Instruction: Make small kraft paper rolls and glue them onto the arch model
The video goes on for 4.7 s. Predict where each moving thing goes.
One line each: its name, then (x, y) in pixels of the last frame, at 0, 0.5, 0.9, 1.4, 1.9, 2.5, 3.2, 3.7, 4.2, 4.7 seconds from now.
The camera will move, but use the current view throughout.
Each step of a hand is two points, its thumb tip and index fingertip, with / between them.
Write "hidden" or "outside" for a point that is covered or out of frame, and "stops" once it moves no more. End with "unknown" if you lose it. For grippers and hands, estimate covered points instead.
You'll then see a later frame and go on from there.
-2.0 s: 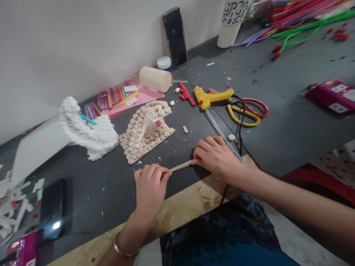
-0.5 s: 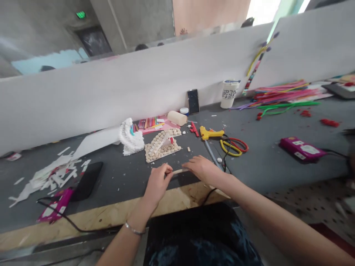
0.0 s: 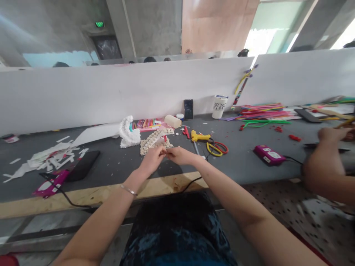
left hand: (165, 155)/(167, 155) (162, 148)/(162, 150) (161, 146)/(162, 147) (162, 148)/(164, 148) (162, 149)/(163, 150) (164, 150)/(166, 151) (163, 149)/(167, 149) (163, 150)/(164, 150) (165, 151)/(164, 153) (165, 149)/(167, 149)
right hand: (168, 156)/(166, 158) (165, 149)/(164, 152) (166, 147)/(164, 148) (165, 149)/(164, 152) (166, 151)/(166, 154) stops

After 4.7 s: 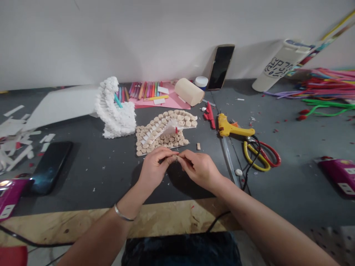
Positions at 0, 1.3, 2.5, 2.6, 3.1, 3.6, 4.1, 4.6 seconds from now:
kraft paper strip: (177, 157) (175, 164) (177, 158) (177, 158) (176, 160) (178, 157) (176, 155) (176, 160)
left hand: (176, 156)/(180, 155) (184, 168)/(170, 165) (178, 158)/(177, 160) (179, 159)/(176, 161) (182, 162)/(173, 163) (178, 158)/(178, 157) (175, 155)/(177, 155) (182, 163)/(172, 162)

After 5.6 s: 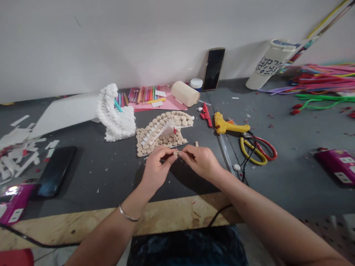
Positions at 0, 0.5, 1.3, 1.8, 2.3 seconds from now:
left hand: (176, 155)/(178, 154) (181, 161)/(171, 160) (176, 156)/(178, 154) (179, 160)/(173, 159) (176, 157)/(180, 153)

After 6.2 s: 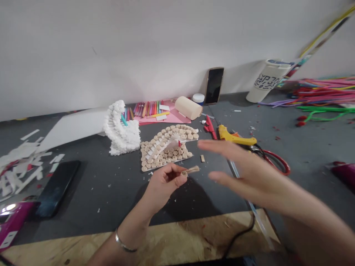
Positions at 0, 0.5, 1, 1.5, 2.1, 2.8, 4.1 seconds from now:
left hand: (189, 176)/(185, 174) (182, 171)/(182, 170) (188, 174)/(186, 171) (190, 180)/(180, 178) (185, 173)/(189, 170) (182, 175)/(184, 175) (178, 174)/(182, 171)
right hand: (209, 170)/(202, 148) (189, 172)/(185, 177) (187, 172)/(185, 178) (187, 176)/(186, 185) (186, 172)/(188, 182) (184, 175)/(185, 179) (182, 172)/(182, 181)

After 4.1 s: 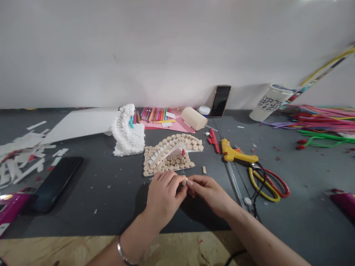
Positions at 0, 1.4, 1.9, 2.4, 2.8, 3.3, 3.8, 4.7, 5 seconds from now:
kraft paper strip: (185, 182) (189, 184) (188, 181) (187, 181) (186, 181) (187, 177) (180, 175) (173, 171) (173, 168)
yellow hot glue gun: (233, 154) (233, 154) (233, 154) (233, 154) (233, 154) (233, 154) (233, 154) (219, 172) (211, 181)
left hand: (181, 183)/(185, 180) (185, 181)/(189, 183) (186, 181)/(190, 179) (182, 187)/(187, 178) (187, 184)/(186, 175) (190, 180)/(188, 175) (182, 176)/(179, 173) (178, 173)/(173, 172) (176, 170)/(171, 171)
right hand: (185, 181)/(184, 190) (188, 183)/(188, 193) (187, 179)/(186, 186) (187, 184)/(186, 183) (189, 179)/(189, 181) (191, 176)/(191, 178) (270, 167)/(263, 169) unknown

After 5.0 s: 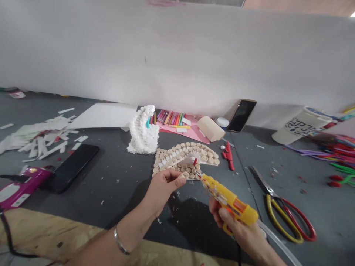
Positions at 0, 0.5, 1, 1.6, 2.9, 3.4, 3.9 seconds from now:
kraft paper strip: (185, 175) (187, 178) (188, 179) (188, 180) (185, 180) (192, 183) (192, 186)
yellow hot glue gun: (227, 199) (219, 203) (218, 203) (222, 203) (258, 181) stops
left hand: (188, 179)/(182, 177) (190, 180)/(184, 179) (191, 181)/(185, 180) (191, 180)/(183, 180) (191, 181)/(183, 184) (194, 186)/(187, 190) (197, 188)/(186, 191)
right hand: (216, 208)/(211, 212) (207, 212)/(214, 221) (206, 210)/(212, 219) (207, 209)/(216, 221) (262, 185)/(263, 180) (204, 203)/(191, 180) (207, 203)/(192, 183)

